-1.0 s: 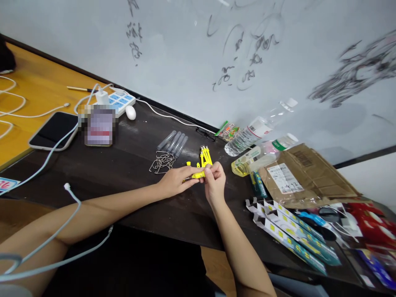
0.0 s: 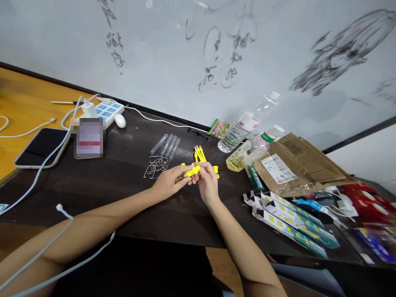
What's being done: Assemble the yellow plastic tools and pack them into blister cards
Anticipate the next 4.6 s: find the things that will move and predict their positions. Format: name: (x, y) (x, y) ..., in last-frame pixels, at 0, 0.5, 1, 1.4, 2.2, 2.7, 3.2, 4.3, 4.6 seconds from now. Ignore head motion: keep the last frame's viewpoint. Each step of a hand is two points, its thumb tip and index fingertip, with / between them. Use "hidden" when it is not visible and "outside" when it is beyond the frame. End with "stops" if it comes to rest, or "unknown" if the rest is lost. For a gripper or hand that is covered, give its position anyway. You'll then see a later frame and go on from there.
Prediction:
yellow spring scale with clear tube: (178, 178) (177, 179) (178, 182) (184, 175) (166, 164) (146, 154) (146, 156) (156, 167) (149, 161)
metal wire loop handle: hidden hidden hidden hidden hidden hidden (159, 169) (168, 163) (166, 161)
left hand: (188, 179)/(193, 168) (189, 181)/(194, 170) (187, 184)/(192, 172) (184, 180)/(189, 173) (173, 161)/(170, 159) (150, 143)/(156, 142) (150, 145)/(156, 144) (167, 171)/(166, 158) (163, 161)/(159, 150)
right hand: (200, 168)/(197, 166) (198, 169)/(201, 172) (187, 181)/(193, 173) (199, 170)/(201, 165) (177, 182)/(173, 178) (164, 181)/(162, 179) (167, 179)/(165, 179) (171, 160)/(175, 160) (172, 163)/(174, 163)

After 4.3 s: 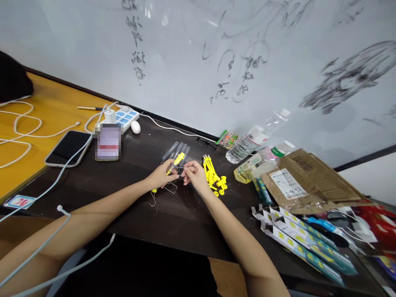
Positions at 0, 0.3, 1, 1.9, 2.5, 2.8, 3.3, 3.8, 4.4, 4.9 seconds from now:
yellow spring scale with clear tube: (168, 172) (162, 167) (170, 180) (167, 190) (168, 190) (169, 194) (169, 196) (167, 197) (169, 195) (174, 192)
metal wire loop handle: (180, 170) (177, 167) (184, 179) (187, 183) (193, 178) (192, 177) (194, 176) (194, 178) (195, 177) (200, 182)
left hand: (179, 177)/(177, 164) (175, 168)/(171, 157) (181, 175)/(185, 168) (185, 180)/(185, 179) (186, 177)/(184, 179) (187, 176)/(184, 180) (186, 176)/(186, 187) (187, 181)/(177, 193) (186, 184)/(186, 187) (190, 190)/(186, 192)
right hand: (183, 167)/(186, 167) (184, 170)/(185, 170) (192, 178)/(188, 177) (191, 181)/(190, 182) (187, 181)/(192, 180) (187, 182)/(186, 188) (190, 183)/(190, 189) (190, 186)/(192, 193) (194, 184)/(198, 184) (192, 188)/(190, 181)

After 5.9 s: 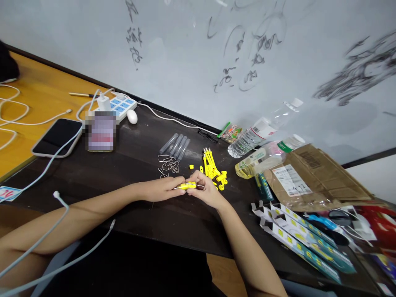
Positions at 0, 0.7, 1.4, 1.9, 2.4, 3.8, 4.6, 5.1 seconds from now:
yellow spring scale with clear tube: (170, 188) (169, 189) (167, 187) (166, 185) (186, 178) (187, 181) (194, 204) (191, 185)
metal wire loop handle: (198, 186) (199, 195) (194, 196) (193, 194) (219, 172) (214, 168) (202, 168) (194, 167)
left hand: (186, 192)/(182, 193) (185, 197)/(179, 198) (183, 198)/(176, 195) (183, 195)/(176, 191) (183, 182)/(183, 184) (187, 179)/(191, 190) (195, 204)/(195, 212) (192, 196)/(185, 190)
right hand: (187, 192)/(191, 184) (188, 195)/(190, 189) (184, 198)/(182, 192) (182, 196)/(181, 190) (208, 174)/(208, 166) (214, 167)/(209, 164) (222, 168)/(210, 184) (201, 176)/(195, 171)

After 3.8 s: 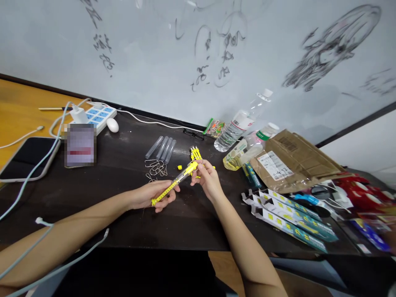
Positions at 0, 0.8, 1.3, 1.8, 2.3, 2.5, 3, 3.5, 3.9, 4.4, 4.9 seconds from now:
yellow spring scale with clear tube: (174, 183) (183, 206) (179, 188) (178, 187) (189, 177) (192, 176) (196, 177) (194, 176) (193, 176) (190, 174) (203, 168)
metal wire loop handle: (199, 167) (187, 168) (179, 169) (180, 175) (191, 172) (193, 171) (200, 169) (199, 170) (198, 169) (194, 167) (208, 162)
left hand: (173, 182)/(179, 192) (183, 206)/(185, 214) (180, 198)/(173, 193) (180, 198)/(172, 191) (178, 188)/(183, 190) (178, 190)/(184, 191) (180, 200)/(183, 194) (181, 203)/(174, 200) (181, 204)/(171, 202) (180, 202)/(172, 201) (177, 198)/(182, 193)
right hand: (199, 165)/(194, 163) (206, 165)/(196, 183) (187, 176)/(181, 173) (180, 183)/(181, 168) (195, 167)/(193, 168) (198, 166)/(196, 166) (203, 167)/(199, 164) (200, 169)/(196, 166) (198, 168)/(196, 169) (191, 171)/(188, 171) (203, 162)/(201, 166)

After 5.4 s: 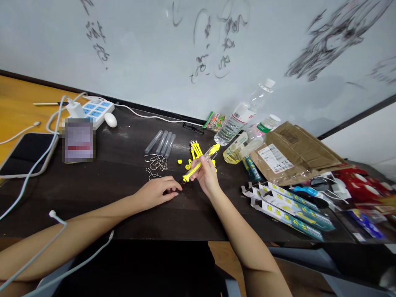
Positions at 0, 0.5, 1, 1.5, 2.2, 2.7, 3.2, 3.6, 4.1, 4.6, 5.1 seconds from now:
yellow spring scale with clear tube: (202, 163) (202, 163) (201, 163) (205, 164) (200, 166) (202, 165) (197, 165) (176, 169) (171, 170) (173, 174) (169, 170)
metal wire loop handle: (207, 157) (206, 157) (205, 158) (210, 157) (203, 159) (205, 158) (202, 159) (181, 168) (178, 170) (182, 176) (178, 172)
long white and teal packaging box: (297, 209) (297, 209) (297, 209) (297, 209) (297, 209) (297, 209) (297, 209) (297, 209) (297, 209) (298, 208) (252, 196)
left hand: (177, 194)/(181, 193) (179, 192)/(181, 197) (180, 196)/(182, 202) (179, 197)/(179, 205) (180, 201)/(179, 209) (179, 200)/(178, 208) (174, 186)/(173, 186) (171, 176)/(177, 161) (169, 173)/(177, 163) (172, 178)/(179, 166) (170, 175)/(174, 170)
right hand: (201, 157)/(199, 162) (202, 156)/(199, 162) (203, 155)/(198, 160) (213, 151)/(206, 157) (206, 153)/(200, 159) (207, 152)/(202, 158) (199, 157)/(195, 161) (178, 178)/(172, 170) (197, 192)/(189, 179) (282, 203)/(277, 191) (230, 190)/(223, 176)

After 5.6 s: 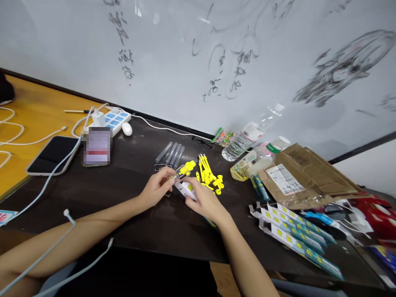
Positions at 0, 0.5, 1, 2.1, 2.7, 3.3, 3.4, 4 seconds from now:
yellow spring scale with clear tube: (174, 177) (181, 189) (177, 183) (178, 199) (189, 186) (186, 192) stops
metal wire loop handle: (180, 177) (189, 193) (184, 186) hidden hidden hidden hidden hidden
long white and teal packaging box: (199, 204) (216, 210) (221, 206) (210, 215) (210, 209) stops
left hand: (174, 180)/(176, 178) (178, 194)/(182, 189) (177, 184)/(177, 188) (173, 200)/(180, 191) (174, 171)/(172, 171) (181, 186)/(181, 186) stops
right hand: (189, 197)/(182, 182) (187, 189)/(194, 177) (195, 192)/(200, 180) (181, 207)/(181, 191) (192, 195)/(196, 184) (187, 200)/(188, 186) stops

